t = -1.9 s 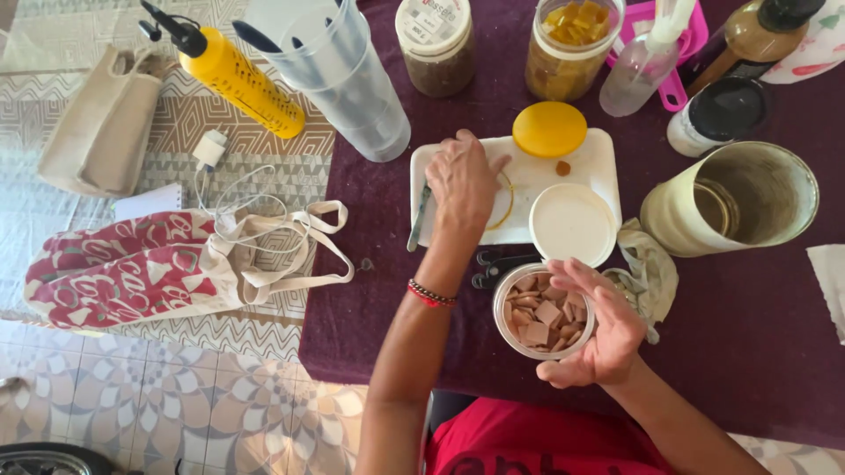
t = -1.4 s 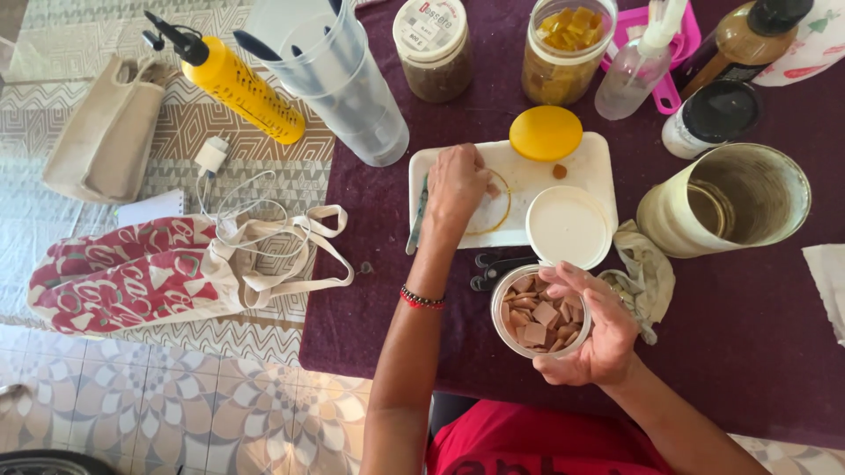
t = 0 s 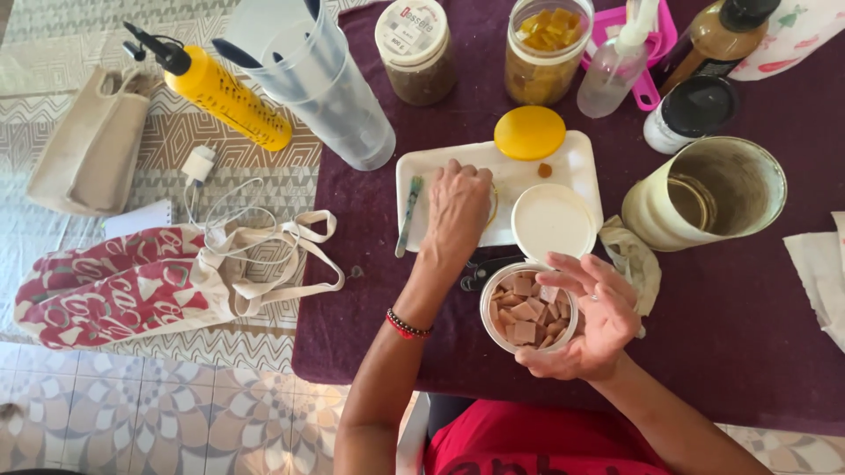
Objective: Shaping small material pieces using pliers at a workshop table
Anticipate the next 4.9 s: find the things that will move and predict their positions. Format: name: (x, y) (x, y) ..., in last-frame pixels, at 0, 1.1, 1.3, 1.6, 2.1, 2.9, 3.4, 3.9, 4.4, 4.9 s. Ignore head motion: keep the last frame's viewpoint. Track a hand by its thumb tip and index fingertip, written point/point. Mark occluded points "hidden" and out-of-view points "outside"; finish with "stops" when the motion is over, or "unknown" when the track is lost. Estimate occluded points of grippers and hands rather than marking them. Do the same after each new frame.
clear jar of pinkish-brown tiles: (528, 310) (526, 328) (527, 320) (532, 314) (533, 308) (519, 292) outside outside (483, 32) (483, 32)
white jar lid with label: (553, 224) (554, 296) (527, 310) (532, 306) (533, 301) (518, 278) outside outside outside outside
left hand: (480, 188)/(482, 190) (489, 261)/(497, 216) (465, 271)/(522, 293) (502, 271)/(511, 293) (509, 276)/(542, 272) (537, 345)/(501, 253) outside outside (482, 39)/outside (531, 166)/(533, 158)
right hand: (513, 360)/(610, 288) (516, 368)/(633, 259) (498, 387)/(534, 326) (499, 354)/(507, 347) (505, 347)/(503, 352) (564, 401)/(606, 318) (517, 359)/(528, 316) (514, 331)/(517, 312) (524, 320)/(519, 306) (529, 216)/(528, 211)

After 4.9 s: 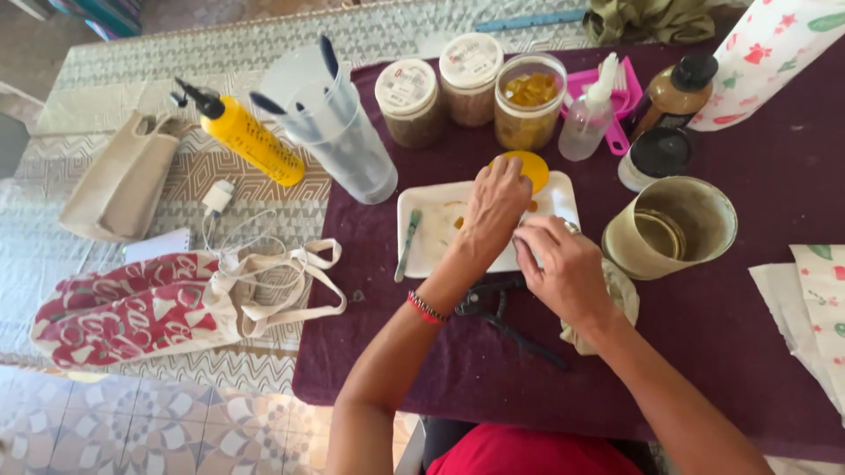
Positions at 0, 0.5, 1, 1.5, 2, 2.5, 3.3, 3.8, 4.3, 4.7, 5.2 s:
yellow jar lid: (524, 172) (520, 75) (541, 70) (544, 71) (538, 65) (541, 65) (540, 81) stops
left hand: (520, 195)/(521, 187) (521, 107)/(533, 89) (506, 101)/(522, 73) (551, 48)/(536, 73) (540, 46)/(538, 55) (503, 56)/(495, 36) (512, 272)/(528, 262) (503, 305)/(515, 290) (513, 347)/(514, 312) stops
right hand: (516, 237)/(514, 232) (516, 254)/(519, 252) (536, 147)/(543, 97) (512, 112)/(533, 70) (510, 94)/(515, 73) (522, 97)/(522, 68) (561, 278)/(540, 253) (545, 303)/(547, 291) (535, 300)/(541, 299) (541, 311)/(545, 306) (543, 315)/(546, 309)

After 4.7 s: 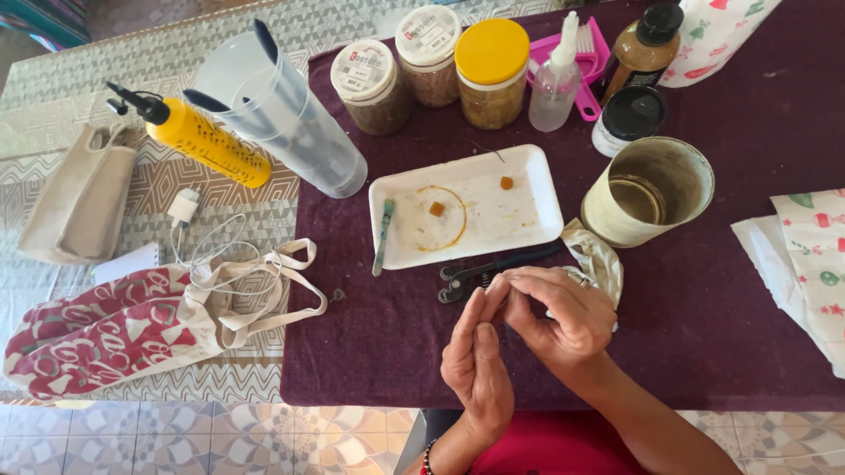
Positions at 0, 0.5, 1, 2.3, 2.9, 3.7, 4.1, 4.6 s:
left hand: (484, 330)/(480, 292) (480, 329)/(478, 293) (479, 328)/(479, 292) (479, 310)/(475, 304) (495, 303)/(506, 296) (383, 274)/(407, 293) (393, 276)/(415, 278) (427, 244)/(440, 196)
right hand: (509, 287)/(513, 282) (511, 291)/(515, 285) (512, 290)/(516, 288) (507, 294)/(501, 289) (556, 271)/(534, 304) (524, 277)/(524, 275) (496, 280)/(498, 284) (503, 319)/(498, 282)

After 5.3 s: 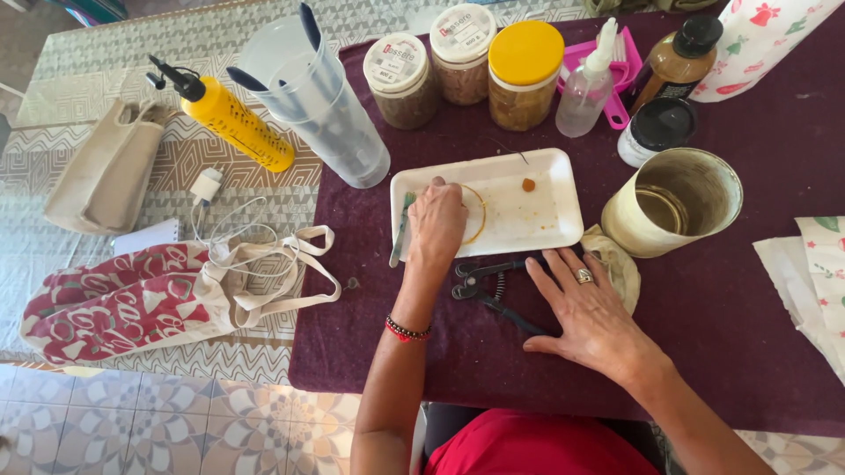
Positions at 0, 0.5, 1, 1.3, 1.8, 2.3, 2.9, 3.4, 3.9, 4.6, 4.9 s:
dark-handled tile nipper pliers: (500, 286) (504, 298) (529, 256) (524, 214) (528, 233) (515, 239) stops
small rounded amber tile: (528, 185) (495, 172) (463, 159) (473, 178) (494, 197) (488, 205) (486, 210) stops
left hand: (459, 210)/(455, 207) (532, 185)/(524, 180) (466, 159)/(465, 150) (476, 183)/(477, 171) (493, 201)/(487, 194) (489, 208)/(483, 195) (487, 212)/(482, 202) stops
right hand: (527, 351)/(527, 263) (536, 351)/(528, 272) (546, 309)/(549, 255) (545, 252)/(526, 260) (543, 283)/(518, 280) (545, 293)/(520, 284) (548, 294)/(525, 284) (544, 299)/(524, 289) stops

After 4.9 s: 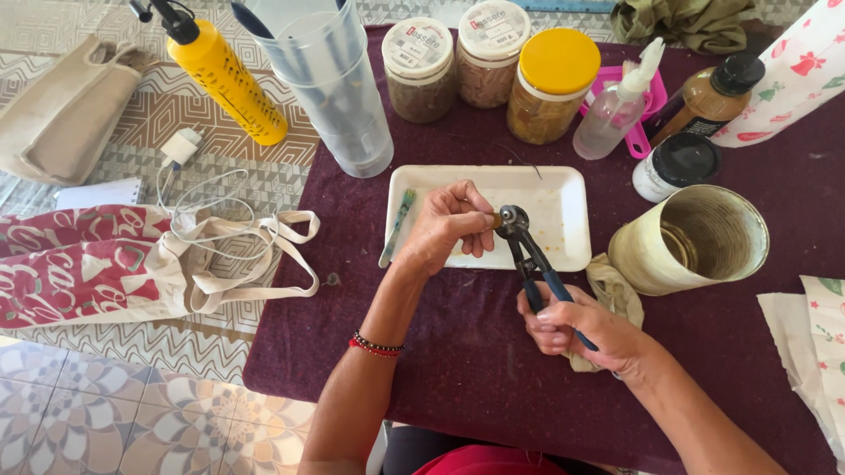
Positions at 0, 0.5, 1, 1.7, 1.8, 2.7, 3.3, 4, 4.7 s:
right hand: (540, 322)/(521, 311) (545, 321)/(505, 298) (545, 324)/(505, 302) (547, 327)/(512, 307) (545, 329)/(515, 310) (552, 312)/(520, 295) (545, 321)/(516, 303) (545, 328)/(520, 306) (547, 333)/(519, 310)

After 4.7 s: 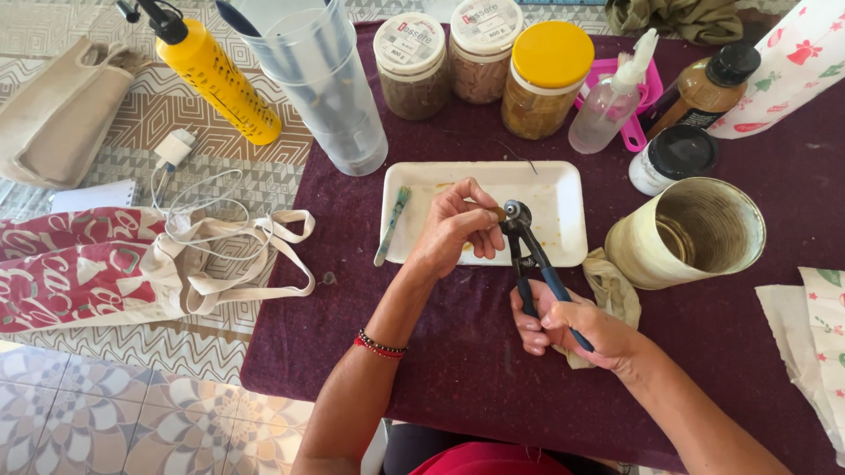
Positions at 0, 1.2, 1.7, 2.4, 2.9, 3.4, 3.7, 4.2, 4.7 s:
left hand: (496, 218)/(493, 207) (493, 216)/(491, 205) (492, 218)/(492, 206) (493, 218)/(494, 205) (495, 218)/(494, 207) (496, 215)/(494, 203) (499, 211)/(493, 201) (498, 212)/(493, 202) (500, 206)/(494, 188)

